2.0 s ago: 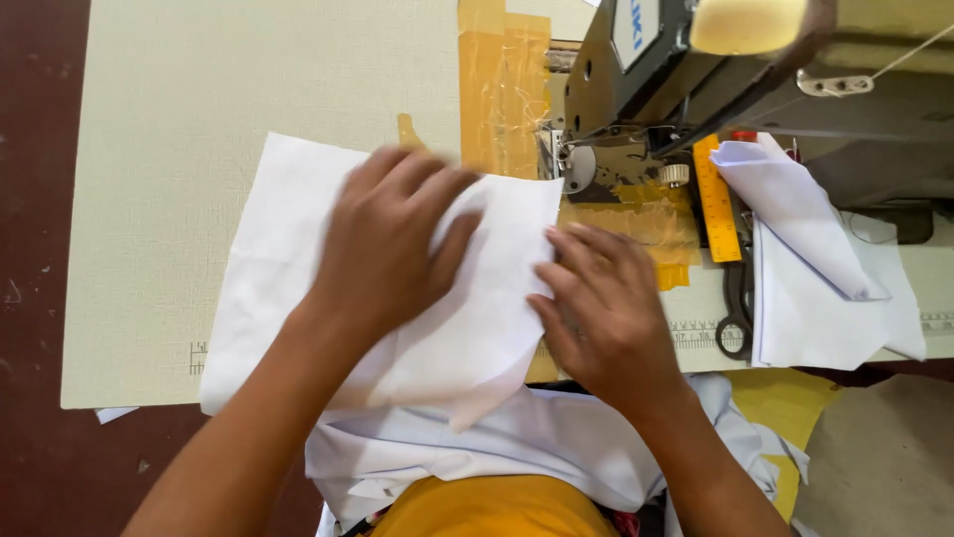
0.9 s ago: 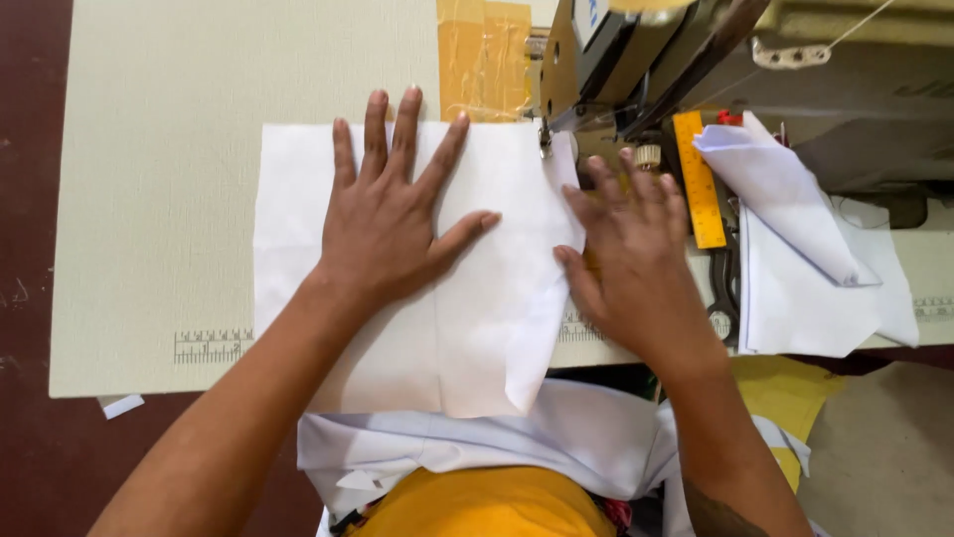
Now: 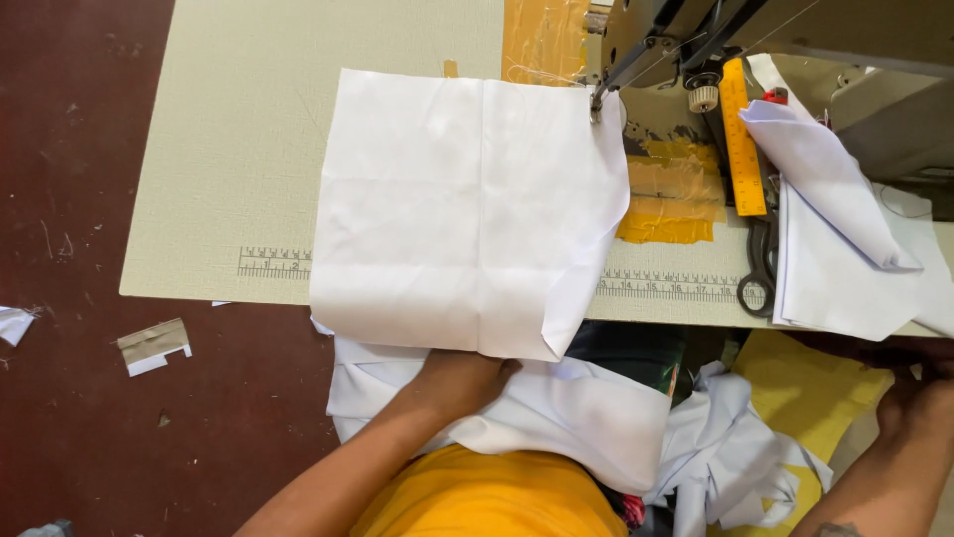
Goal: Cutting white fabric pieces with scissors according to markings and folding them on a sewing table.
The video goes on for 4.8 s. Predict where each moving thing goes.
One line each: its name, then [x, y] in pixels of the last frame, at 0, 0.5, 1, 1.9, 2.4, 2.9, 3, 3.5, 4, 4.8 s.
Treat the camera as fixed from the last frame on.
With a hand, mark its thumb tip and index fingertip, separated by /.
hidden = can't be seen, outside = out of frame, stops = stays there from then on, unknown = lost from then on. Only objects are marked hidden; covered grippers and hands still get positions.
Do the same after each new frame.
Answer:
long white fabric panel with markings: [522, 410] [521, 415] [511, 442] [526, 431] [535, 352] [572, 224] [571, 224] [566, 349] [328, 316] [406, 227]
left hand: [526, 378]/[541, 345] [479, 375]/[491, 366] [442, 475]/[434, 479] [412, 443]/[410, 439] [569, 261]/[550, 199] outside outside [612, 343]/[541, 301] [163, 266]/[216, 209] unknown
right hand: [949, 353]/[938, 339] [950, 353]/[938, 330] outside [947, 382]/outside [623, 309]/[618, 261] [641, 266]/[637, 240] [631, 274]/[619, 245] [569, 340]/[595, 313] [572, 351]/[574, 347] [725, 326]/[751, 315]

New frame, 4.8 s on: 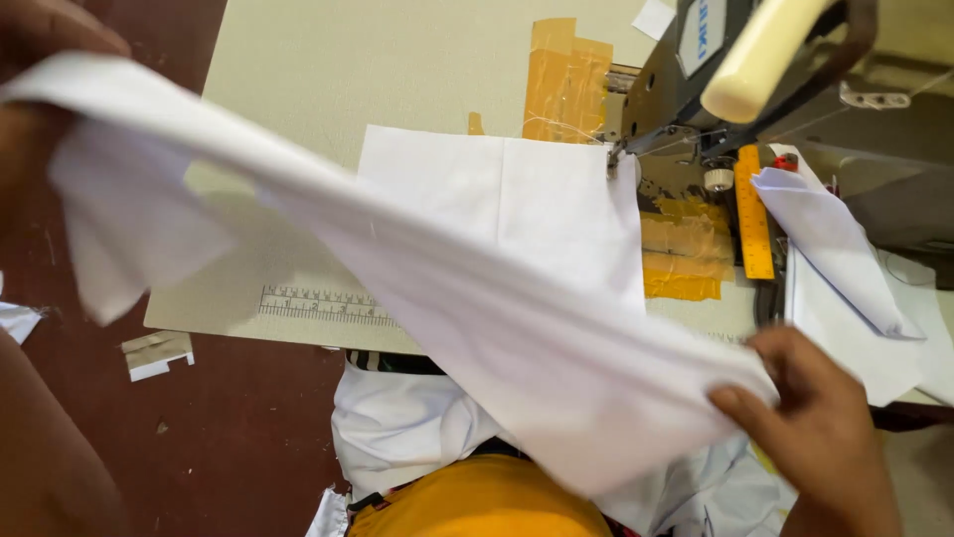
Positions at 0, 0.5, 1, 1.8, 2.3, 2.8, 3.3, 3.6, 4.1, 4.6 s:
small square white fabric piece: [507, 224] [507, 224] [507, 224] [507, 224] [507, 224] [507, 224] [507, 224] [507, 224] [399, 189] [403, 184]
long white fabric panel with markings: [410, 268] [445, 179] [204, 208] [529, 334] [559, 431] [491, 302] [517, 303] [521, 283] [517, 304] [519, 299]
right hand: [716, 389]/[742, 379] [763, 271]/[761, 272] outside/[607, 453] [549, 431]/[559, 424] [619, 483]/[590, 451] [612, 388]/[602, 411] [639, 394]/[628, 394] [625, 390]/[642, 369] [615, 432]/[611, 414] [614, 427]/[622, 372]

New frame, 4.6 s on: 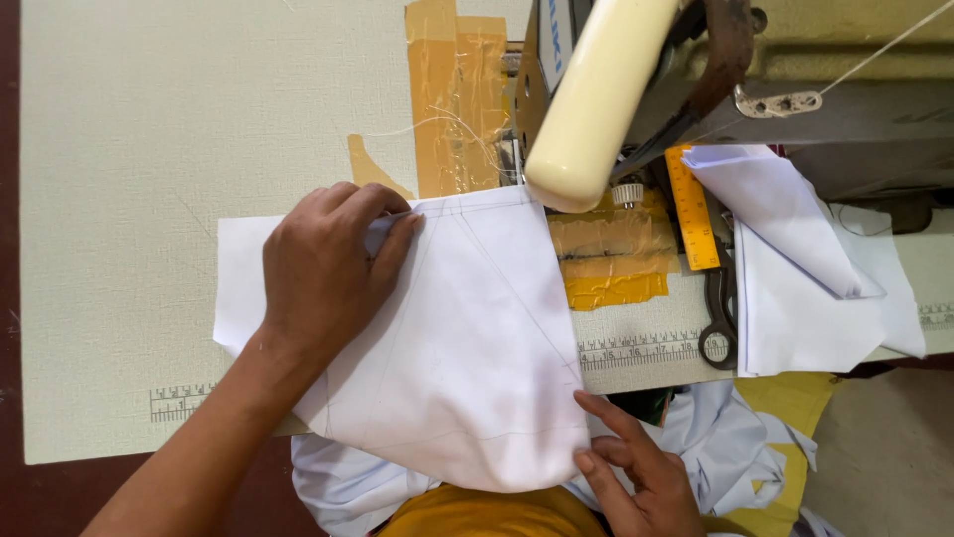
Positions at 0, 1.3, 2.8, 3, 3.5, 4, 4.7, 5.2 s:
small square white fabric piece: [247, 291] [329, 255] [322, 267] [328, 258] [314, 241] [293, 216] [325, 187] [317, 189]
long white fabric panel with markings: [455, 343] [469, 345] [417, 408] [420, 373] [438, 361] [436, 337] [443, 324] [439, 327]
left hand: [413, 215]/[397, 219] [524, 345]/[527, 245] [299, 454]/[271, 416] [306, 397]/[277, 377] [483, 310]/[482, 245] [482, 205]/[469, 166] [501, 183]/[480, 178] [501, 185]/[481, 181]
right hand: [582, 455]/[583, 392] [564, 342]/[552, 306] [536, 326]/[544, 289] [532, 330]/[542, 288] [530, 326]/[540, 287] [528, 329]/[540, 286] [524, 347]/[543, 284] [536, 321]/[542, 268]

